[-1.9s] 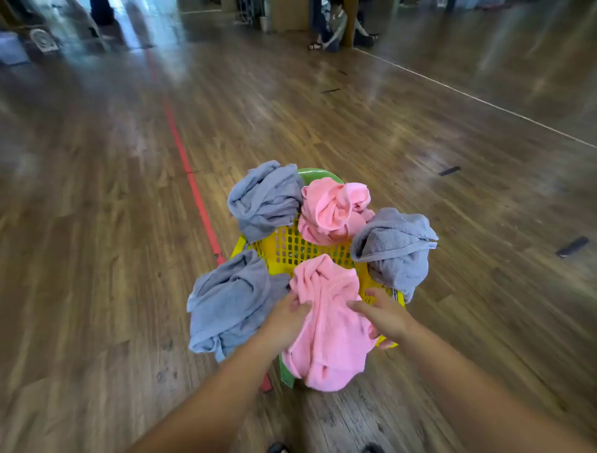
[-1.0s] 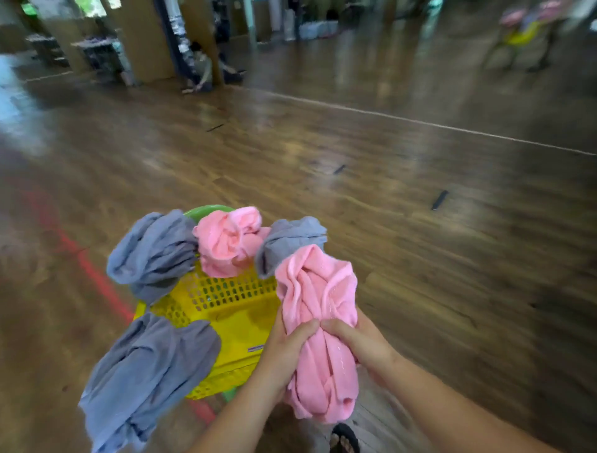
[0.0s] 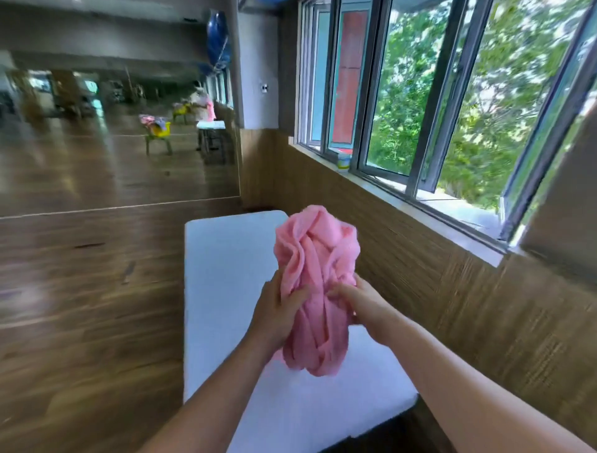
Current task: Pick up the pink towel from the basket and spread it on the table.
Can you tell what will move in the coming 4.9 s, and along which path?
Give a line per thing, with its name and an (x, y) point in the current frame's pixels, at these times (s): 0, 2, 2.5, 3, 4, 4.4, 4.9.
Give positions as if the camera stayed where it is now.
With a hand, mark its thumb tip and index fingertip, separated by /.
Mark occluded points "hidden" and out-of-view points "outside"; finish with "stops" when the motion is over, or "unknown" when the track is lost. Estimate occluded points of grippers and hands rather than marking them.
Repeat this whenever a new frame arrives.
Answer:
pink towel: (317, 290) hidden (237, 113) (251, 209) (275, 319) (279, 336) (283, 333)

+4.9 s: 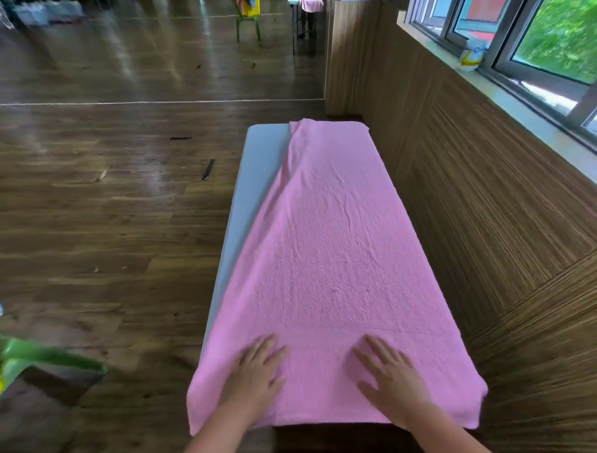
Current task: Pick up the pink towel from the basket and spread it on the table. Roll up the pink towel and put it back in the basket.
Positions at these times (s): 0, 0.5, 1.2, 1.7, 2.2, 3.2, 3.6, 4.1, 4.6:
pink towel: (331, 266) (328, 259) (330, 254) (314, 173) (314, 173) (314, 173) (314, 173) (314, 173) (321, 183)
left hand: (281, 377)/(287, 348) (292, 304)/(292, 280) (239, 288)/(239, 267) (151, 287)/(144, 264) outside (172, 127)/(180, 123) (234, 118)/(242, 116) (281, 122)/(287, 122) (292, 127)/(298, 130)
right hand: (360, 381)/(354, 345) (377, 316)/(383, 287) (401, 275)/(404, 254) (215, 284)/(216, 263) outside (198, 142)/(208, 137) (248, 140)/(262, 139) (286, 151)/(296, 153) (280, 170)/(287, 172)

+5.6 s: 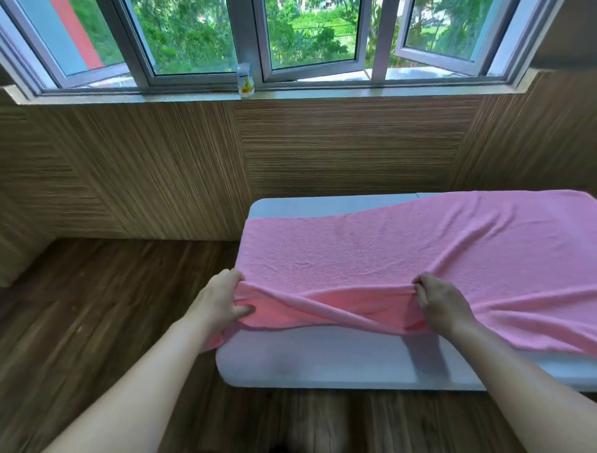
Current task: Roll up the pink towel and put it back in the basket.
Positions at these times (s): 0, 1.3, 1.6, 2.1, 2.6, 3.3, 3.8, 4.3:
pink towel: (424, 266) (423, 294) (416, 290) (399, 268) (382, 256) (409, 271) (595, 240) (595, 240)
left hand: (252, 307)/(243, 292) (221, 378)/(217, 384) (254, 310)/(255, 309) (281, 280)/(270, 245) (277, 240)/(268, 207) (309, 282)/(308, 262) (551, 303)/(528, 270) outside
right hand: (419, 286)/(416, 291) (495, 404)/(497, 399) (425, 324)/(426, 313) (343, 283)/(350, 246) (328, 240)/(338, 211) (352, 285)/(356, 265) outside outside

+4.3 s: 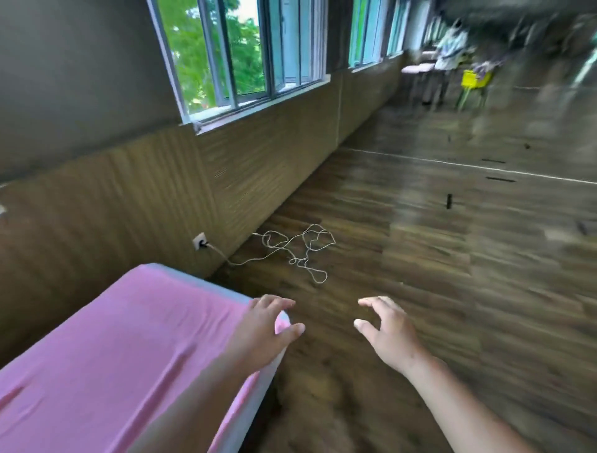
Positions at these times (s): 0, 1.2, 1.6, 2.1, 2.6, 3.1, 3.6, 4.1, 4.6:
pink towel: (103, 374) (103, 374) (103, 374) (116, 345) (115, 351) (118, 329) (112, 346) (83, 370) (82, 362)
left hand: (302, 325)/(295, 304) (186, 228)/(171, 237) (180, 299)/(166, 324) (258, 303)/(259, 335) (284, 321)/(289, 330) (290, 311)/(291, 316) (274, 308)/(266, 319) (259, 340)/(254, 340) (253, 322)/(254, 325)
right hand: (357, 325)/(358, 309) (203, 210)/(190, 207) (158, 265)/(141, 270) (170, 275)/(143, 280) (150, 265)/(151, 273) (133, 257)/(134, 257) (146, 269)/(142, 276) (116, 279)/(115, 289) (137, 281)/(138, 282)

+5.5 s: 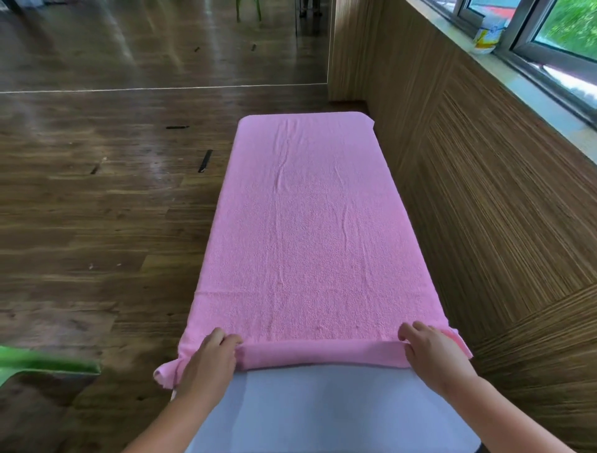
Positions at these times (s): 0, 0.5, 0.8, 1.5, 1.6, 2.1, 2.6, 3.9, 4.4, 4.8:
left hand: (233, 355)/(245, 349) (228, 360)/(238, 359) (227, 353)/(240, 339) (233, 339)/(242, 334) (228, 338)/(240, 328) (228, 348)/(235, 347) (231, 356)/(243, 333) (235, 339)/(244, 321) (234, 328)/(238, 319) (232, 337)/(239, 331)
right hand: (409, 354)/(404, 348) (405, 368)/(406, 372) (411, 350)/(399, 340) (402, 329)/(402, 332) (410, 336)/(404, 333) (403, 341)/(395, 339) (406, 364)/(396, 344) (406, 340)/(393, 325) (402, 317)/(393, 314) (393, 334)/(394, 332)

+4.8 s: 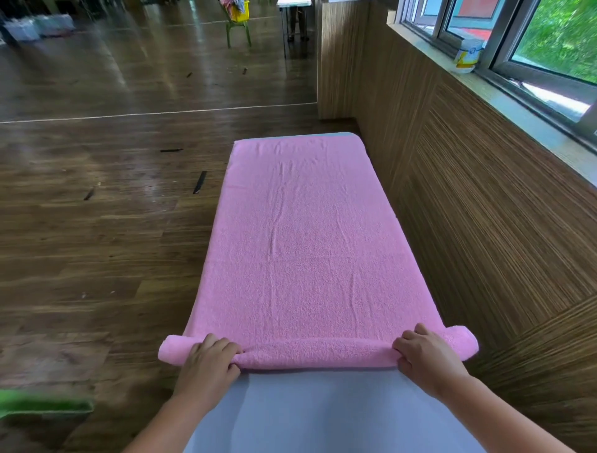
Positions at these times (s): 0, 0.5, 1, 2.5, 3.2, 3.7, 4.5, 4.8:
pink towel: (310, 262) (310, 263) (310, 267) (311, 273) stops
left hand: (230, 371)/(238, 363) (234, 370)/(239, 355) (228, 362)/(233, 354) (245, 349)/(252, 343) (240, 350)/(248, 340) (243, 361)/(248, 350) (245, 350)/(256, 340) (243, 358)/(252, 339)
right hand: (397, 358)/(397, 357) (402, 363)/(393, 344) (403, 346)/(399, 343) (399, 362)/(392, 352) (397, 343)/(393, 344) (386, 347)/(387, 349) (386, 342)/(388, 346) (393, 352)/(385, 342)

